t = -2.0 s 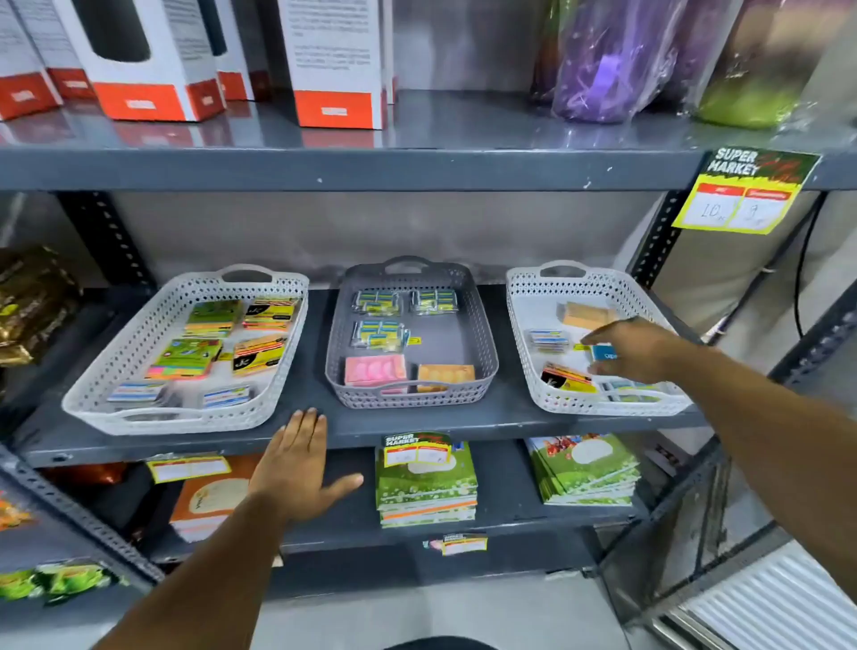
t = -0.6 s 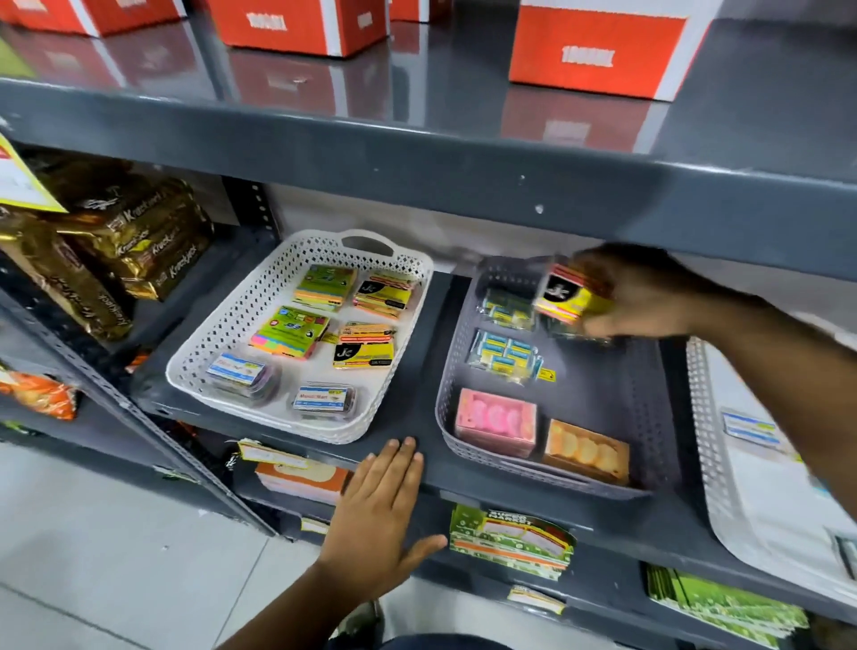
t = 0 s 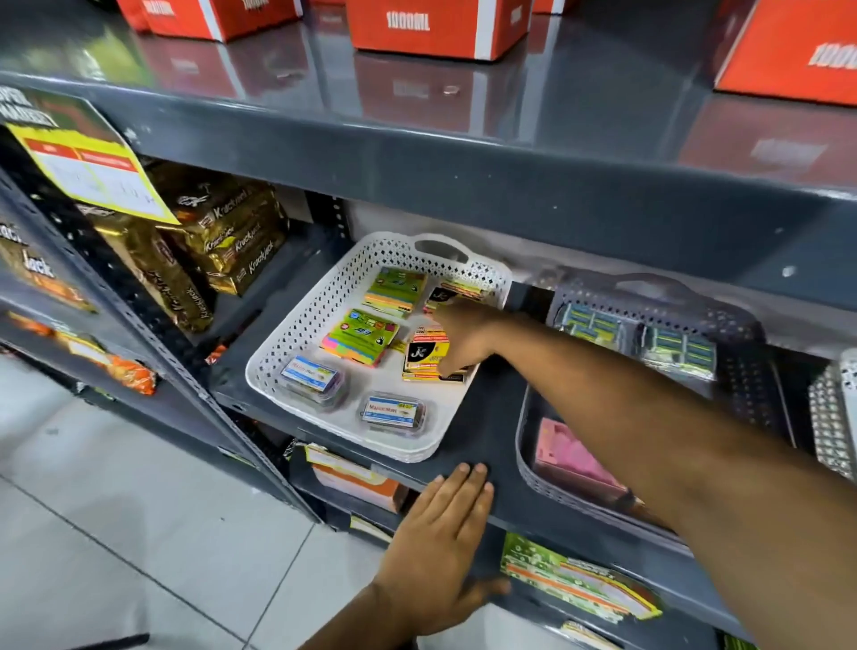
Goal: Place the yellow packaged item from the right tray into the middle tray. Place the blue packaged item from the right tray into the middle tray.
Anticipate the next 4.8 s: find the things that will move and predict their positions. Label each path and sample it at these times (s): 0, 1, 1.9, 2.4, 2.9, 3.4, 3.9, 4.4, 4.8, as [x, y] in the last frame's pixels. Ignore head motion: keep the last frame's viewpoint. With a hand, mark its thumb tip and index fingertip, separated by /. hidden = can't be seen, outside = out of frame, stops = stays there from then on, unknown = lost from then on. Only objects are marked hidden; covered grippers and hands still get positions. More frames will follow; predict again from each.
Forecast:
blue and yellow eraser pack: outside outside outside outside [697, 393] [677, 412] stops
clear plastic box with blue and white label: outside outside outside outside outside outside outside [762, 340] [451, 351]
left hand: [509, 577]/[484, 484] [510, 576]/[487, 486] [518, 574]/[480, 487] [524, 575]/[479, 491] [528, 557]/[475, 490] [486, 550]/[474, 494] [486, 553]/[477, 494] [492, 559]/[477, 485] [490, 551]/[479, 490]
right hand: [441, 376]/[436, 331] [430, 385]/[447, 359] outside outside [727, 443]/[718, 390] [793, 404]/[792, 371] outside [775, 390]/[778, 322] [468, 384]/[462, 343]

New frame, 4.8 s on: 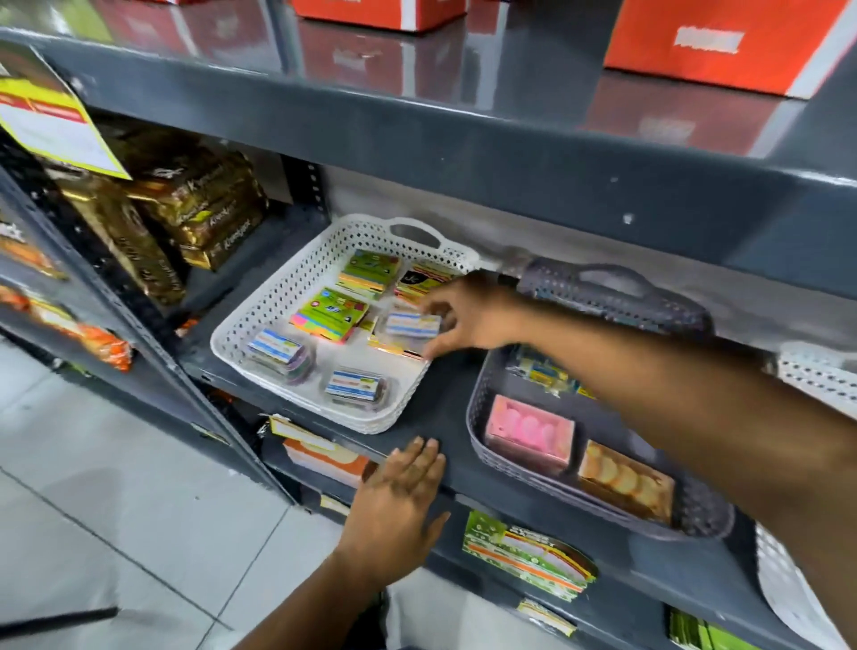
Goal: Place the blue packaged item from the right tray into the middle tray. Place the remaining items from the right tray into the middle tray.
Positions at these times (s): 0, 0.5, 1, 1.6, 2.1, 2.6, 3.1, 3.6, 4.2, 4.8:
clear plastic box with blue and white label: [411, 327] [353, 372] stops
blue and yellow eraser pack with teal back: outside outside outside outside outside outside [754, 386] [672, 356] [631, 391] [640, 397]
left hand: [441, 519]/[434, 462] [440, 516]/[438, 460] [441, 515]/[437, 461] [451, 493]/[428, 463] [455, 493]/[426, 466] [452, 490]/[425, 469] [453, 491]/[428, 468] [443, 505]/[430, 468] stops
right hand: [425, 358]/[423, 321] [360, 394]/[363, 362] [398, 315]/[383, 303] [850, 505]/[838, 440] outside outside [725, 410]/[751, 353] [657, 370]/[675, 328] [633, 412]/[633, 356] outside

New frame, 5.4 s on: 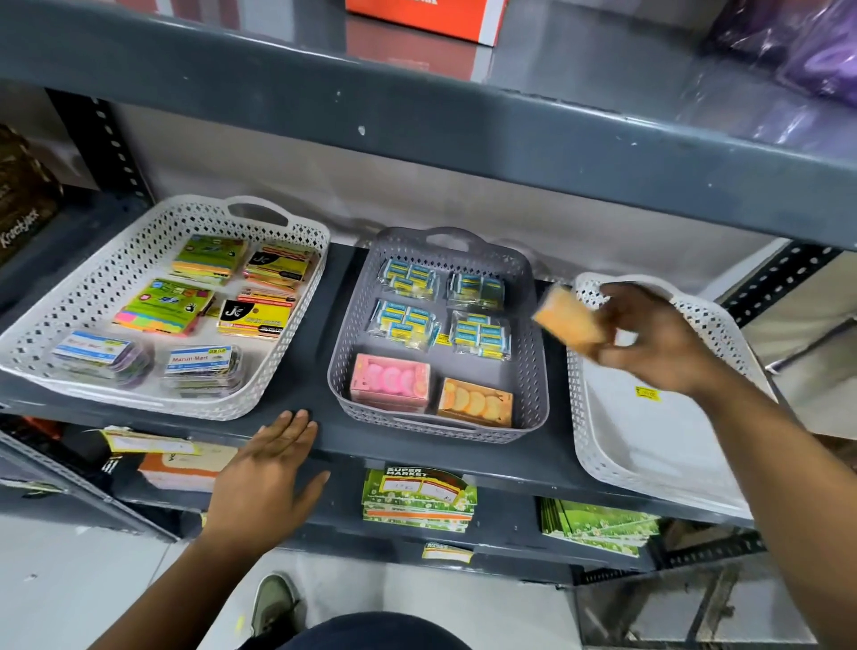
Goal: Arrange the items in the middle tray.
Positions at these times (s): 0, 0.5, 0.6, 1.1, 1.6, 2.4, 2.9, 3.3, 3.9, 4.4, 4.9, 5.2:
orange box: [570, 320] [471, 393] [473, 393] [476, 394] [476, 394] [476, 394] [476, 394] [469, 394] [475, 395] stops
right hand: [590, 360]/[594, 303] [488, 424]/[473, 357] [488, 421]/[473, 351] [471, 352]/[464, 306] [488, 351]/[454, 304] [483, 362]/[472, 314] [481, 367]/[480, 318] [493, 422]/[476, 392] [476, 408]/[463, 365] [417, 408]/[416, 378] [404, 350]/[408, 315] [401, 356]/[402, 313]

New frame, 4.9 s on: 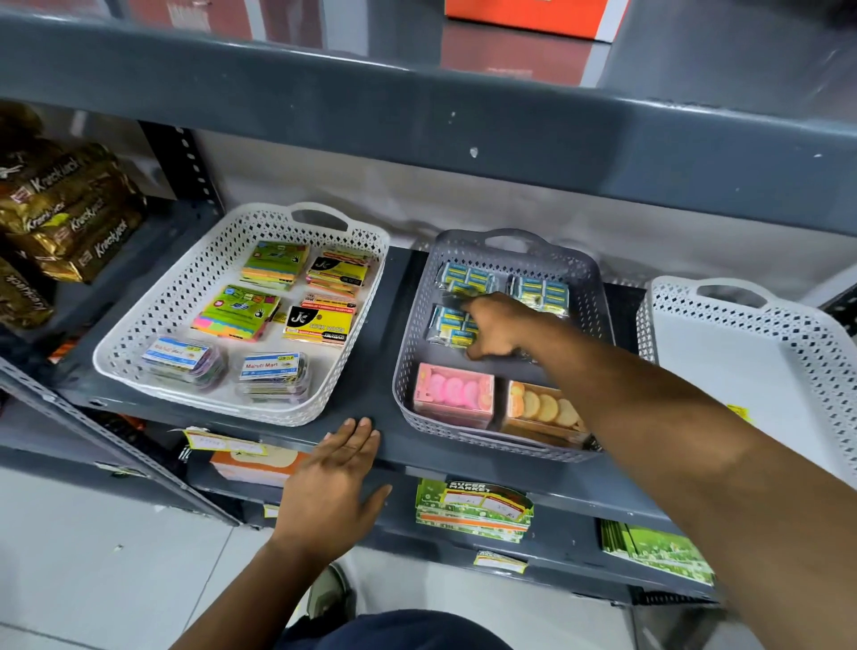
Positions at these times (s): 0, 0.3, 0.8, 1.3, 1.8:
right hand: [464, 357]/[466, 321] [460, 363]/[460, 319] [546, 370]/[532, 323] [538, 301]/[535, 276] [535, 315]/[538, 271]

